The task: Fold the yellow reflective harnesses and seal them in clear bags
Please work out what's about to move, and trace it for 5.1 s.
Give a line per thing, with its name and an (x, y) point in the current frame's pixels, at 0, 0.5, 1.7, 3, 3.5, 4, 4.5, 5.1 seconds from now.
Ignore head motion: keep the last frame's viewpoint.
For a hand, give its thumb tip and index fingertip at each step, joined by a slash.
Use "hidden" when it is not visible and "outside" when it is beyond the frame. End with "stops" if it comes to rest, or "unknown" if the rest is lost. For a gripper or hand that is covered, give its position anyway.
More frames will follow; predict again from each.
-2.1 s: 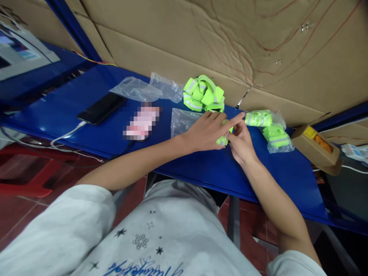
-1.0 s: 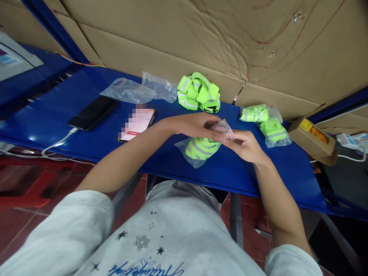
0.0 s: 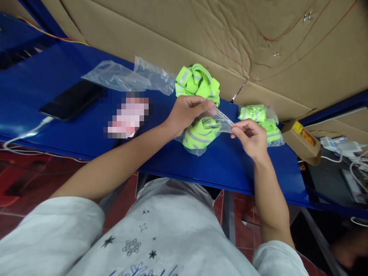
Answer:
clear bag with folded yellow harness: (202, 132) (199, 128) (209, 138) (210, 149) (210, 151) (209, 149) (208, 150) (207, 153)
left hand: (218, 100)/(214, 108) (216, 111)/(210, 112) (222, 112)/(224, 116) (231, 128)/(232, 130) (230, 130)/(232, 129) (225, 121)/(222, 125) (229, 126)/(222, 129) (228, 135)/(223, 135)
right hand: (231, 129)/(233, 129) (239, 127)/(239, 119) (240, 126)/(238, 131) (232, 132)/(232, 136) (229, 134)/(229, 135) (227, 135)/(228, 135) (226, 135)/(228, 135) (223, 137)/(225, 137)

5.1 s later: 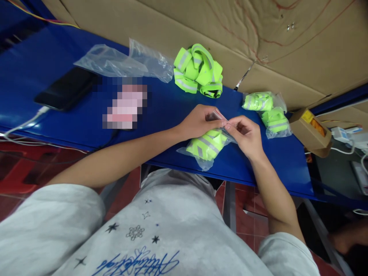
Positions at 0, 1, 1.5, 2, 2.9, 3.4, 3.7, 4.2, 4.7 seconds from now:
clear bag with folded yellow harness: (208, 144) (210, 126) (211, 123) (207, 121) (241, 102) stops
yellow reflective harness with black buckle: (198, 65) hidden hidden hidden (209, 81) (204, 107) (201, 99) (181, 81) (197, 144)
yellow reflective harness bundle: (198, 85) hidden hidden hidden hidden (195, 74) (200, 72) (216, 65) (216, 65)
empty clear zip bag: (109, 61) (109, 61) (114, 63) (100, 52) (110, 58) stops
left hand: (230, 124)/(225, 125) (215, 84)/(221, 91) (108, 60)/(107, 42) (137, 62)/(132, 36) (209, 69)/(207, 70) (212, 88)/(211, 92) (201, 70)/(197, 86) (169, 7)/(200, 52) (120, 199)/(140, 144)
right hand: (225, 126)/(227, 127) (227, 128)/(225, 124) (247, 118)/(243, 119) (198, 142)/(197, 124) (209, 112)/(232, 77) (202, 124)/(212, 91) (233, 109)/(249, 81) (207, 125)/(207, 99) (261, 121)/(256, 114)

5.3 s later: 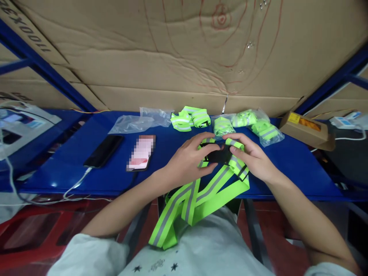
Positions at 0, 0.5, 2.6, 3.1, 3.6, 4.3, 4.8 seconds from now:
yellow reflective harness with black buckle: (204, 184) (197, 189) hidden (200, 156) (202, 165) (208, 165) (208, 165)
left hand: (213, 160)/(219, 151) (211, 164)/(212, 154) unknown
right hand: (229, 148)/(222, 138) (222, 155)/(213, 141) unknown

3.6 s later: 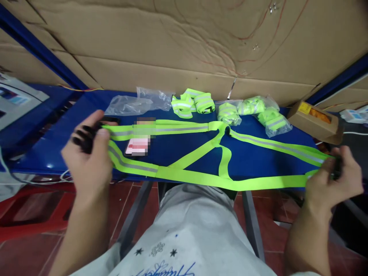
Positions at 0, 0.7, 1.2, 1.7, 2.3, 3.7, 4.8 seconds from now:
yellow reflective harness with black buckle: (207, 152) (212, 152) (213, 153) (211, 160) (212, 149) (194, 154) (199, 153)
left hand: (111, 134)/(98, 112) (206, 156)/(216, 139) (209, 155)/(223, 133) (219, 179)/(229, 143) (220, 118)/(217, 124) (214, 124)/(210, 115) (226, 131)/(228, 127)
right hand: (314, 158)/(326, 136) (233, 158)/(218, 142) (225, 156)/(214, 140) (237, 148)/(228, 119) (233, 124)/(219, 127) (194, 126)/(193, 105) (217, 112)/(205, 99)

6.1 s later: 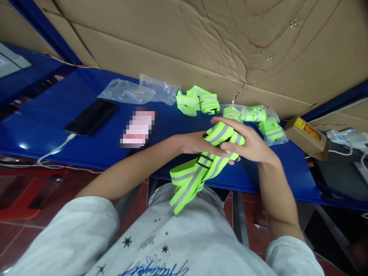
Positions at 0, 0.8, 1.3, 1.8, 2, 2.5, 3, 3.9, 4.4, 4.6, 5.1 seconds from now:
yellow reflective harness with black buckle: (210, 157) (224, 144) (204, 155) (214, 154) (217, 148) (216, 149) (222, 145) (233, 126) (236, 122) (233, 125) (234, 130)
left hand: (233, 158)/(240, 153) (237, 161)/(247, 159) (232, 123)/(236, 139) (233, 147)/(237, 146) (232, 149)/(238, 146) (230, 131)/(232, 126) (229, 148)/(232, 134) (227, 134)/(224, 132) (231, 134)/(229, 130) (226, 136)/(221, 129) (221, 147)/(231, 129)
right hand: (220, 149)/(214, 119) (235, 138)/(231, 119) (219, 142)/(210, 114) (228, 137)/(223, 130) (227, 134)/(229, 124) (224, 135)/(214, 122) (223, 139)/(221, 123) (234, 123)/(243, 109) (243, 117)/(253, 104) (237, 123)/(247, 107) (238, 124)/(245, 108)

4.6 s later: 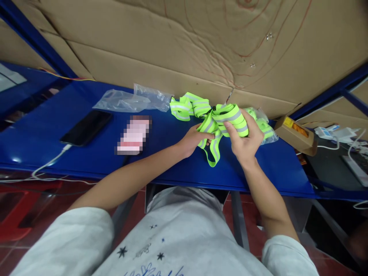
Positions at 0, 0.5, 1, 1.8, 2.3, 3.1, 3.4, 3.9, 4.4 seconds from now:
yellow reflective harness with black buckle: (223, 126) (223, 131) (218, 132) (206, 136) (219, 137) (211, 130) (212, 131) (217, 138) (217, 134)
left hand: (217, 137)/(213, 131) (212, 148)/(221, 131) (222, 135)/(222, 124) (216, 140)/(219, 132) (213, 148)/(219, 138) (219, 133)/(212, 116) (219, 137)/(212, 117) (210, 117)/(214, 107) (109, 87)/(103, 85)
right hand: (225, 124)/(233, 110) (226, 125)/(231, 111) (213, 120)/(218, 107) (216, 148)/(211, 126) (215, 140)/(217, 127) (213, 142)/(214, 136) (219, 134)/(220, 122) (214, 139)/(220, 130) (215, 135)/(221, 128)

